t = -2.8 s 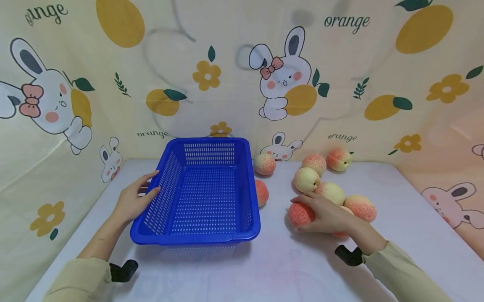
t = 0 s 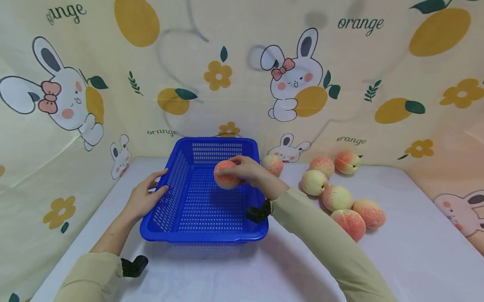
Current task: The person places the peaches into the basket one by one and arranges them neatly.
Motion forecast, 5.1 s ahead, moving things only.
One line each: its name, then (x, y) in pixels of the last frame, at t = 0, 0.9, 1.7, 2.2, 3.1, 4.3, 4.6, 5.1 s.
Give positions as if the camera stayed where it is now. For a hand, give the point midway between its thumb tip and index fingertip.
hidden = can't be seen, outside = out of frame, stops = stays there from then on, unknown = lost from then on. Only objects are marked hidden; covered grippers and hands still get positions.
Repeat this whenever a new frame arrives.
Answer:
red-orange peach: (227, 174) (211, 169) (203, 170) stops
right hand: (227, 167) (215, 161) (209, 162) (213, 159) (227, 151) (264, 165) (270, 171) (272, 180)

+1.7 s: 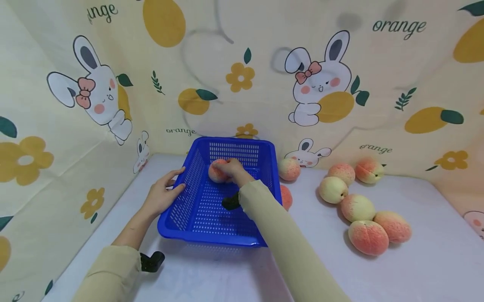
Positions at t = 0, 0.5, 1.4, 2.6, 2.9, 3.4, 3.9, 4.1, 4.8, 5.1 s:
right hand: (226, 163) (230, 160) (245, 154) (283, 170) (288, 176) (289, 185) (288, 191) (291, 194) (296, 193) (301, 187)

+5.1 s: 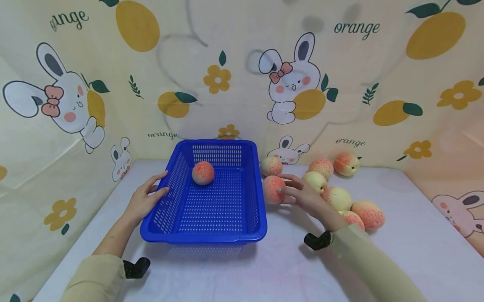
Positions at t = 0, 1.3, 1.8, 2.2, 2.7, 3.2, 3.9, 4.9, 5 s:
red-orange peach: (274, 190) (254, 148) (236, 143) (225, 147) (223, 161) (222, 167) stops
right hand: (282, 182) (264, 138) (245, 134) (233, 138) (229, 151) (227, 158) (224, 162) (243, 147) (246, 147)

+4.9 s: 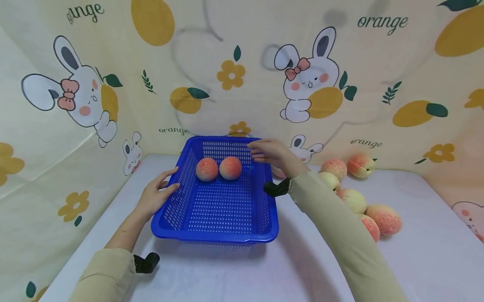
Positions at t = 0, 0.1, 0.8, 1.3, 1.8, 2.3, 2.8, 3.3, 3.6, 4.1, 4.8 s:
pale peach with pink blush: (279, 171) (279, 171) (279, 171) (279, 171) (282, 164) (282, 164) (283, 163) (284, 152) (279, 143) (264, 141) (239, 147)
right hand: (254, 146) (258, 146) (283, 146) (287, 152) (288, 157) (288, 160) (289, 158) (290, 146) (285, 136) (271, 134) (245, 140)

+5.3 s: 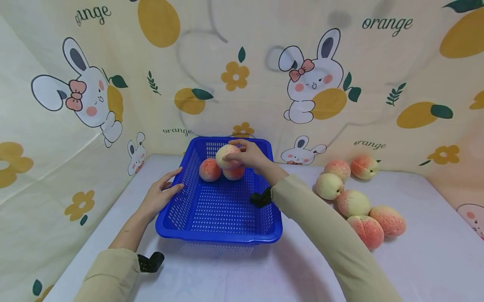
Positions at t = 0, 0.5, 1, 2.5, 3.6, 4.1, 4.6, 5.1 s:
pale peach with pink blush: (228, 157) (216, 168) (209, 179) (211, 188) stops
right hand: (231, 150) (218, 162) (209, 173) (212, 180) (224, 170) (243, 164) (264, 159) (280, 158)

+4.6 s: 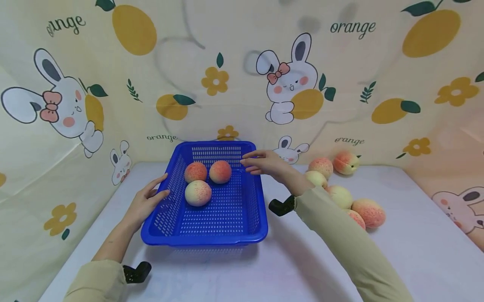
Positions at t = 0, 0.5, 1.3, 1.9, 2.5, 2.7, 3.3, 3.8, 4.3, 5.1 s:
pale yellow peach: (315, 180) (315, 180) (315, 180) (315, 180) (315, 180) (312, 183) (296, 186) (292, 184) (281, 174) (259, 158)
right hand: (247, 160) (263, 159) (285, 162) (298, 163) (311, 166) (312, 167) (291, 180) (289, 175) (279, 165) (260, 149)

